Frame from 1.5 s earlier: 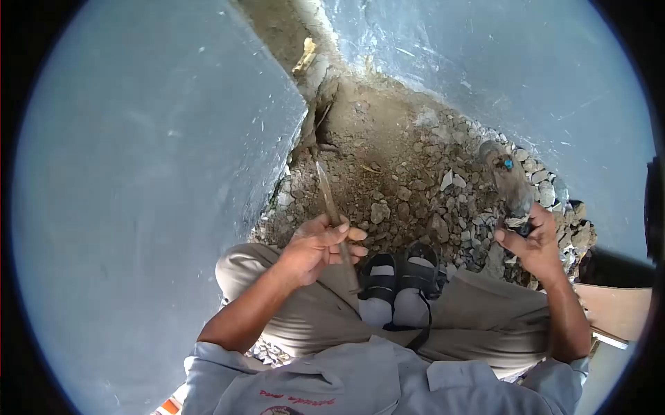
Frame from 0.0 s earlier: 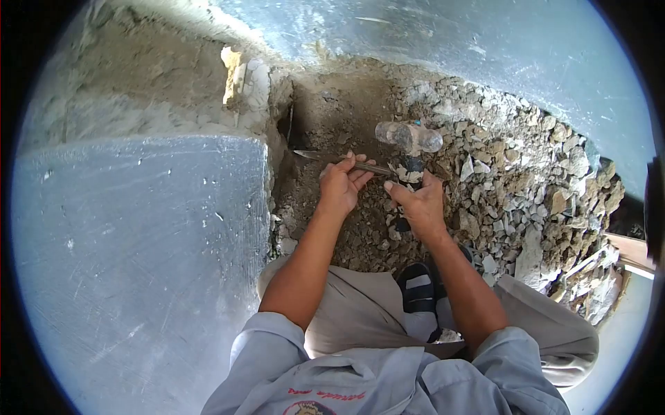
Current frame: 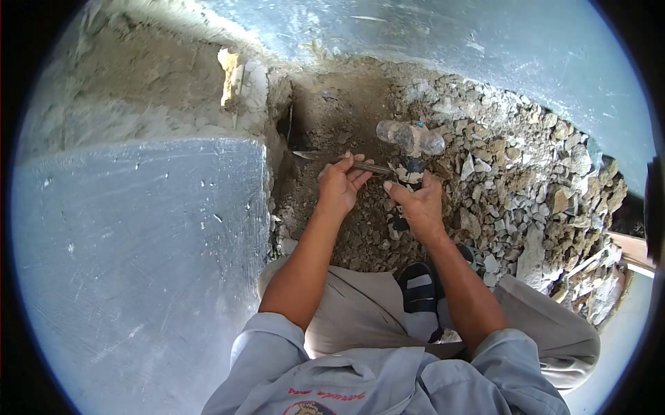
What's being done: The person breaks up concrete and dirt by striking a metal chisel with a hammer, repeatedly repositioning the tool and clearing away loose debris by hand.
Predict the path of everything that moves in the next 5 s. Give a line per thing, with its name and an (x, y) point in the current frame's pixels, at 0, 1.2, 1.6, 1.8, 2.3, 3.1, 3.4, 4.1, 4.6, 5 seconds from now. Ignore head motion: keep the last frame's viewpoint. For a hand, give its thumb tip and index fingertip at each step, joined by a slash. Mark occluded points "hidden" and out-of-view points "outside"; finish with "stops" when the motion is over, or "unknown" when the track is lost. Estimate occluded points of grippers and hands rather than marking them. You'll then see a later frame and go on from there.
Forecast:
pointed metal chisel: (344, 162) (339, 164) (329, 159) (324, 164) (324, 160) (321, 152) (317, 153) stops
hammer with black wrapped handle: (412, 166) (424, 180) (503, 184) (402, 191) (403, 192) (509, 160) (392, 184) (423, 175) (393, 181) (576, 208)
left hand: (348, 155)/(351, 155) (341, 156)/(346, 157) (327, 148)/(332, 151) (328, 150)/(333, 152) (322, 150)/(329, 150) (313, 140)/(322, 141) (317, 144)/(324, 145) (310, 143)/(316, 143) stops
right hand: (389, 186)/(396, 177) (406, 189)/(410, 184) (462, 176)/(464, 168) (387, 208)/(391, 201) (398, 207)/(405, 203) (487, 173)/(487, 163) (380, 207)/(381, 200) (402, 198)/(406, 189) (376, 196)/(401, 167) (500, 172)/(513, 156)

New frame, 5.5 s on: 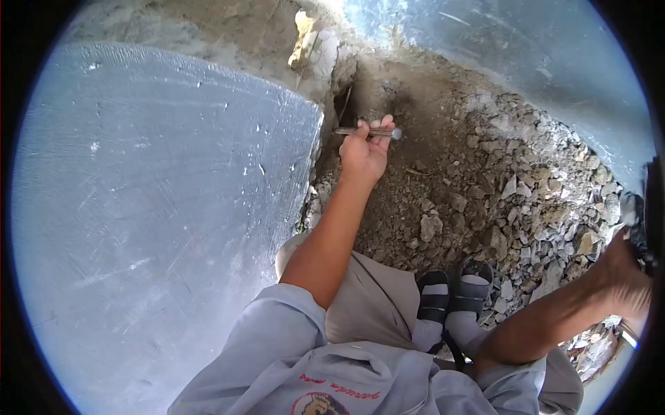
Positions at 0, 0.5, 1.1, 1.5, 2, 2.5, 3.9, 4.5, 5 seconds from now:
hammer with black wrapped handle: (641, 226) (626, 244) (631, 231) (469, 172) (430, 184) (421, 173) (585, 197) (599, 200) (620, 206)
left hand: (360, 122)/(368, 122) (360, 121)/(367, 122) (360, 121)/(368, 123) (362, 121)/(369, 121) (364, 113)/(369, 113) (364, 123)/(374, 122) (375, 110)/(384, 111) stops
right hand: (628, 197)/(620, 187) (631, 206)/(622, 191) (634, 207)/(626, 191) (446, 196)/(453, 181) (419, 189)/(442, 177) (410, 200)/(414, 194) (593, 181)/(574, 170) (601, 176)/(590, 169) unknown

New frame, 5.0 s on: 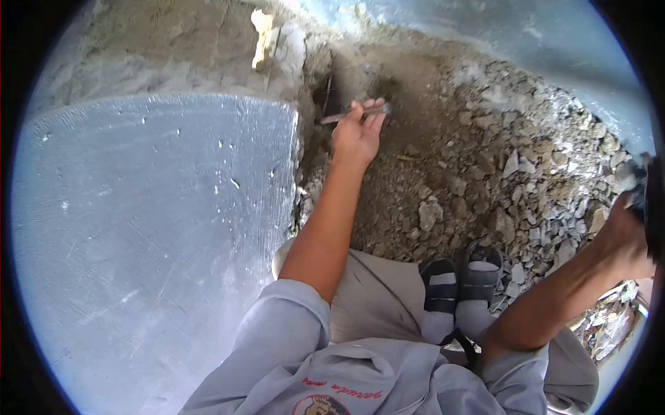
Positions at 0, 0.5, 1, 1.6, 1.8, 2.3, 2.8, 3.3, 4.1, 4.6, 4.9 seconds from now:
hammer with black wrapped handle: (639, 192) (609, 186) (538, 142) (539, 139) (617, 187) (461, 152) (567, 183) (498, 164) (407, 149) (524, 162) (563, 141)
left hand: (357, 103)/(361, 103) (352, 102)/(360, 105) (351, 104)/(359, 105) (345, 103)/(353, 103) (345, 102)/(354, 102) (355, 108)/(363, 106) (342, 103)/(351, 101) stops

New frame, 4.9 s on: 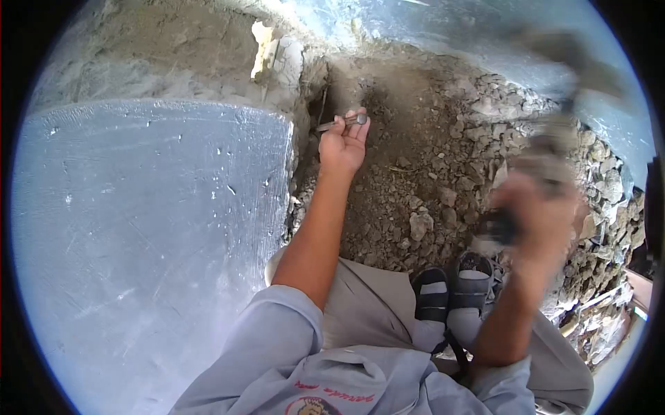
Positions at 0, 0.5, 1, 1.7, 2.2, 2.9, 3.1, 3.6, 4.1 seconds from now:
hammer with black wrapped handle: (548, 150) (434, 158) (406, 157) (454, 150) (414, 159) (480, 141) (460, 152) (420, 171) (608, 182)
right hand: (513, 170)/(525, 158) (418, 194)/(438, 167) (398, 183)/(407, 173) (460, 178)/(458, 167) (413, 177)/(420, 168) (456, 180)/(479, 160) unknown

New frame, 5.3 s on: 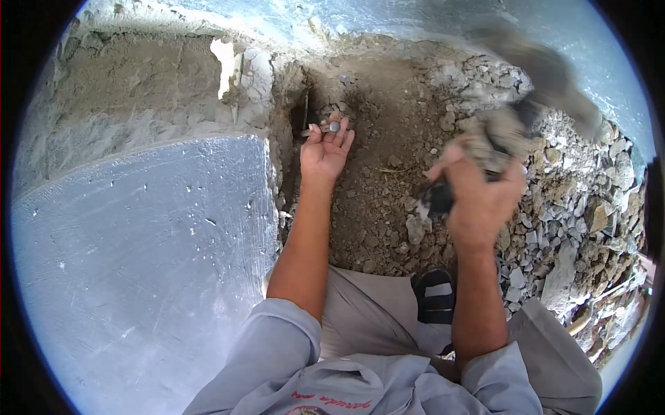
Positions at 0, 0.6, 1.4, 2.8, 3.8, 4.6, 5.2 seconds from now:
pointed metal chisel: (321, 130) (327, 140) (367, 140) (331, 116) (322, 107) (323, 109) (320, 114)
hammer with black wrapped handle: (501, 133) (392, 174) (436, 163) (445, 126) (374, 107) (411, 106) (363, 124)
left hand: (312, 125)/(323, 124) (324, 132)/(336, 127) (376, 136)/(380, 137) (335, 102)/(337, 102) (318, 99)/(325, 99) (307, 103)/(316, 101) (310, 108)/(319, 104)
right hand: (458, 145)/(469, 130) (386, 203)/(395, 189) (421, 187)/(426, 177) (426, 146)/(431, 138) (370, 133)/(380, 131) (380, 120)/(381, 120) (357, 149)/(362, 141)

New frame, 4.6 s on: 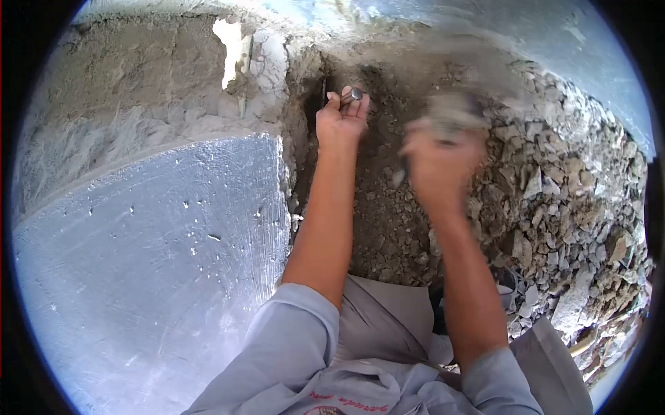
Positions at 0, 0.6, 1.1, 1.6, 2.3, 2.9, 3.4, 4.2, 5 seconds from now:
pointed metal chisel: (344, 101) (341, 106) (347, 108) (354, 111) (348, 136) (352, 127) (370, 126) (359, 111) (355, 108)
hammer with black wrapped handle: (454, 112) (392, 124) (381, 125) (492, 145) (498, 162) (468, 167) (490, 162) (438, 123) (436, 114)
left hand: (326, 93)/(337, 92) (329, 99)/(340, 96) (326, 103)/(337, 98) (362, 105)/(374, 102) (346, 135)/(355, 133) (355, 130)/(353, 128) (380, 122)/(386, 119) (364, 101)/(365, 97) (366, 97)/(367, 94)
right hand: (417, 124)/(417, 124) (385, 153)/(390, 143) (377, 156)/(384, 151) (471, 181)/(474, 162) (485, 187)/(485, 176) (456, 195)/(458, 181) (476, 185)/(477, 175) (430, 144)/(433, 141) (430, 134)/(431, 132)

